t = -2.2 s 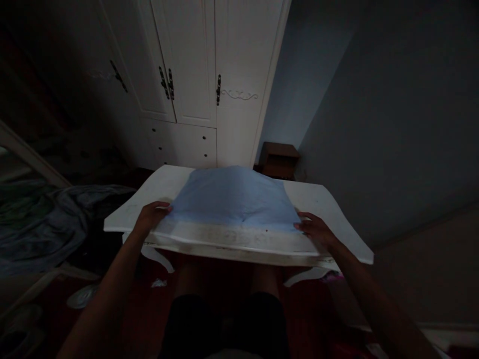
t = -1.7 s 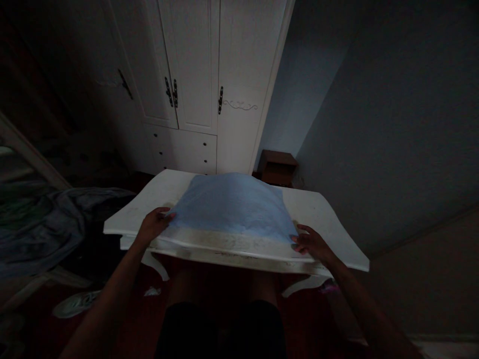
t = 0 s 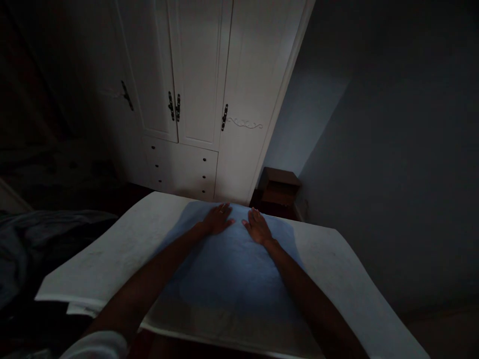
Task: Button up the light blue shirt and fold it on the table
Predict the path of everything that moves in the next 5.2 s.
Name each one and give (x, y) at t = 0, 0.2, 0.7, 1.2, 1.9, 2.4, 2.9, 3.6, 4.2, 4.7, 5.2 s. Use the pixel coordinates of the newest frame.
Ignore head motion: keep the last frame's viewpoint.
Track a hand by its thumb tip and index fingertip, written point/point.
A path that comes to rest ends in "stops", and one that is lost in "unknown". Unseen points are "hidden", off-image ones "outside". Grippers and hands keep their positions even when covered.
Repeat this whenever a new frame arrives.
light blue shirt: (234, 251) (234, 251) (234, 251) (234, 251) (234, 251) (234, 251) (234, 251) (236, 257) (242, 258) (244, 257) (252, 260)
left hand: (233, 222)/(232, 209) (234, 221)/(232, 210) (218, 211)/(209, 206) unknown
right hand: (244, 222)/(249, 212) (244, 221)/(249, 212) (267, 224)/(269, 219) (278, 227)/(281, 219) (227, 301)/(228, 270) (278, 316)/(276, 280) (280, 314)/(276, 281) (291, 290)/(279, 283) (199, 219)/(203, 219) (201, 218)/(204, 207) (225, 209)/(232, 198)

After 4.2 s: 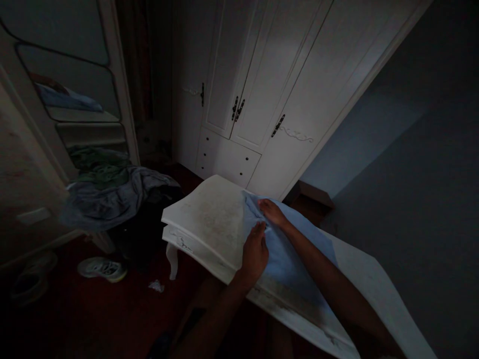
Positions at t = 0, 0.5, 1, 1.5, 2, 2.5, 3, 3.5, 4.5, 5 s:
light blue shirt: (284, 244) (286, 244) (294, 248) (313, 245) (317, 254) (319, 256) (324, 257) (324, 257) (312, 264) (323, 253)
left hand: (262, 237)/(267, 222) (271, 255)/(284, 235) (276, 261)/(283, 237) (322, 272)/(329, 263) (357, 306)/(356, 298) (356, 306)/(353, 297) (347, 316)/(339, 280) (322, 296)/(331, 282) (286, 275)/(305, 269) (317, 275)/(312, 261)
right hand: (258, 202)/(257, 204) (252, 203)/(254, 196) (275, 201)/(281, 195) (306, 209)/(310, 204) (324, 234)/(327, 233) (329, 238)/(329, 236) (315, 235)/(318, 228) (316, 236)/(317, 230) (291, 206)/(291, 206) (307, 210)/(307, 220)

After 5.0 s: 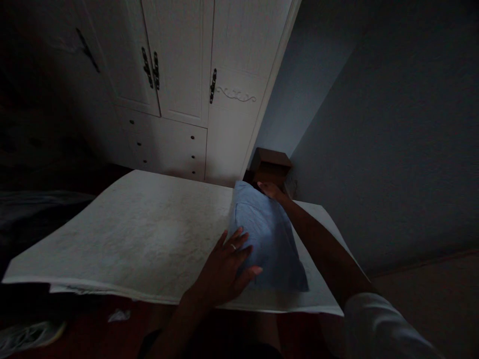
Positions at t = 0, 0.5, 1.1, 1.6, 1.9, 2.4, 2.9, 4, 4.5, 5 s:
left hand: (255, 269)/(253, 249) (264, 269)/(262, 242) (261, 273)/(261, 243) (260, 281)/(260, 243) (253, 254)/(256, 240) (251, 260)/(253, 241) (242, 276)/(242, 237) (229, 268)/(242, 249) (231, 281)/(245, 265) (248, 238)/(247, 235)
right hand: (255, 183)/(258, 194) (266, 199)/(268, 201) (275, 198)/(276, 201) (278, 221)/(286, 227) (281, 233)/(288, 238) (297, 275)/(297, 256) (275, 268)/(275, 240) (267, 264)/(260, 246) (272, 268)/(262, 250) (240, 194)/(242, 185)

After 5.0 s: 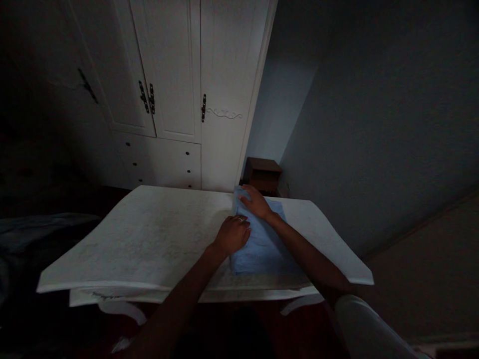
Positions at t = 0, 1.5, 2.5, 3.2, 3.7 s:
left hand: (251, 230)/(250, 228) (258, 261)/(257, 242) (256, 261)/(254, 243) (242, 215)/(236, 216) (246, 218)/(237, 218)
right hand: (240, 195)/(240, 187) (233, 195)/(234, 191) (266, 212)/(266, 205) (276, 205)/(279, 210) (269, 210)/(271, 206)

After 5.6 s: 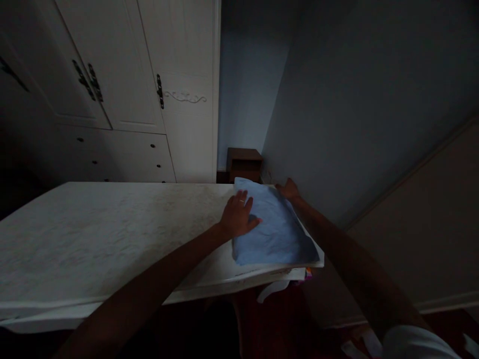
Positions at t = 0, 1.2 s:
left hand: (261, 223)/(253, 203) (270, 266)/(266, 231)
right hand: (272, 185)/(276, 180) (235, 190)/(240, 180)

